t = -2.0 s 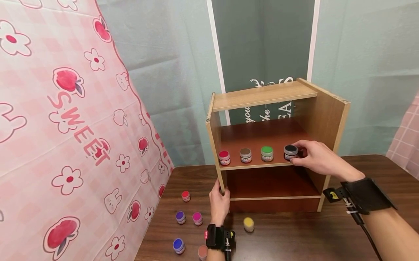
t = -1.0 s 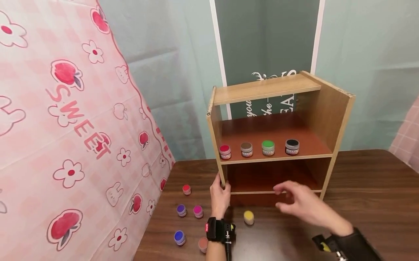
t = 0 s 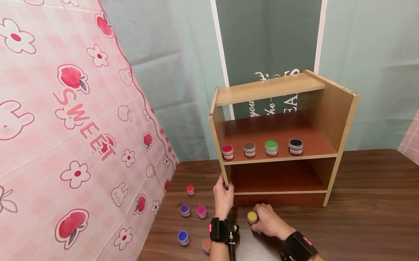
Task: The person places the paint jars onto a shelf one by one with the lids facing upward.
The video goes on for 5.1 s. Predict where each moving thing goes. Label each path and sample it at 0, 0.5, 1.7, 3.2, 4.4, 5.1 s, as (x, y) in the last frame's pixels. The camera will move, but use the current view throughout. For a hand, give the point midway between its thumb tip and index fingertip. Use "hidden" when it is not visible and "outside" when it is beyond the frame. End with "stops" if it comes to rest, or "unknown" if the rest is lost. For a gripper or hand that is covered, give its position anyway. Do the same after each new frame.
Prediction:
yellow paint jar: (253, 217) (252, 218) (257, 208) (322, 156) (321, 148) (322, 145)
right hand: (259, 226) (259, 226) (261, 215) (327, 161) (336, 154) (339, 153)

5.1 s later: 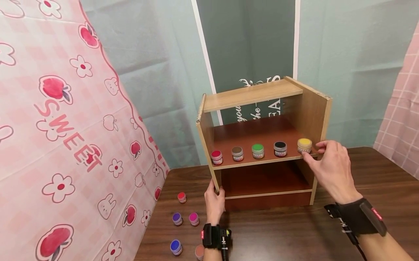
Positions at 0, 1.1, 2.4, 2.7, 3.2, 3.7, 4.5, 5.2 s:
left hand: (224, 184) (223, 183) (226, 177) (216, 183) (179, 193) (186, 195) (188, 196) (190, 194)
right hand: (319, 152) (327, 168) (319, 171) (319, 171) (319, 171) (320, 172) (320, 176) (320, 176)

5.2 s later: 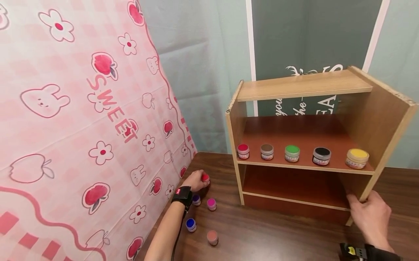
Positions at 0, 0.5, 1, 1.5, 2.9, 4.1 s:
bright red paint jar: (206, 179) (212, 180) (228, 196) (247, 197) (248, 183) (247, 183)
left hand: (211, 182) (218, 185) (234, 201) (252, 202) (252, 186) (239, 192)

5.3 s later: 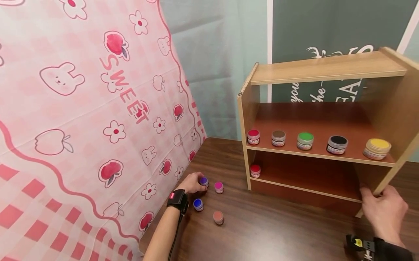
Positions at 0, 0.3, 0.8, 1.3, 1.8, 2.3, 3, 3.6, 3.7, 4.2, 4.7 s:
dark purple paint jar: (204, 182) (204, 182) (204, 182) (203, 179) (216, 174) (243, 180) (276, 181) (277, 176) stops
left hand: (209, 186) (209, 186) (209, 186) (210, 184) (222, 179) (250, 185) (282, 186) (281, 183) stops

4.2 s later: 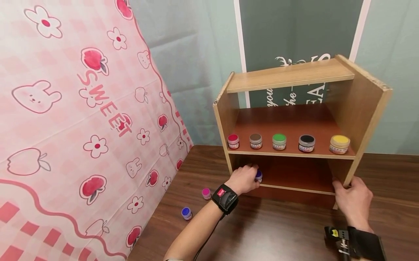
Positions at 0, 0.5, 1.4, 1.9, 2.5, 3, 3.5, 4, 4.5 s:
left hand: (263, 180) (264, 180) (255, 177) (222, 181) (211, 192) (212, 198) stops

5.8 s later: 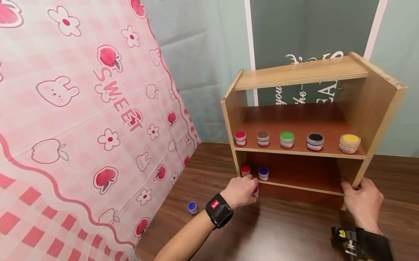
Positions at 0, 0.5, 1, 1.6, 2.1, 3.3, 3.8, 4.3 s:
magenta paint jar: (255, 191) (279, 185) (285, 181) (286, 179) (286, 178) (283, 175) stops
left hand: (260, 195) (284, 189) (289, 186) (290, 182) (290, 183) (230, 200) (214, 218) (217, 222)

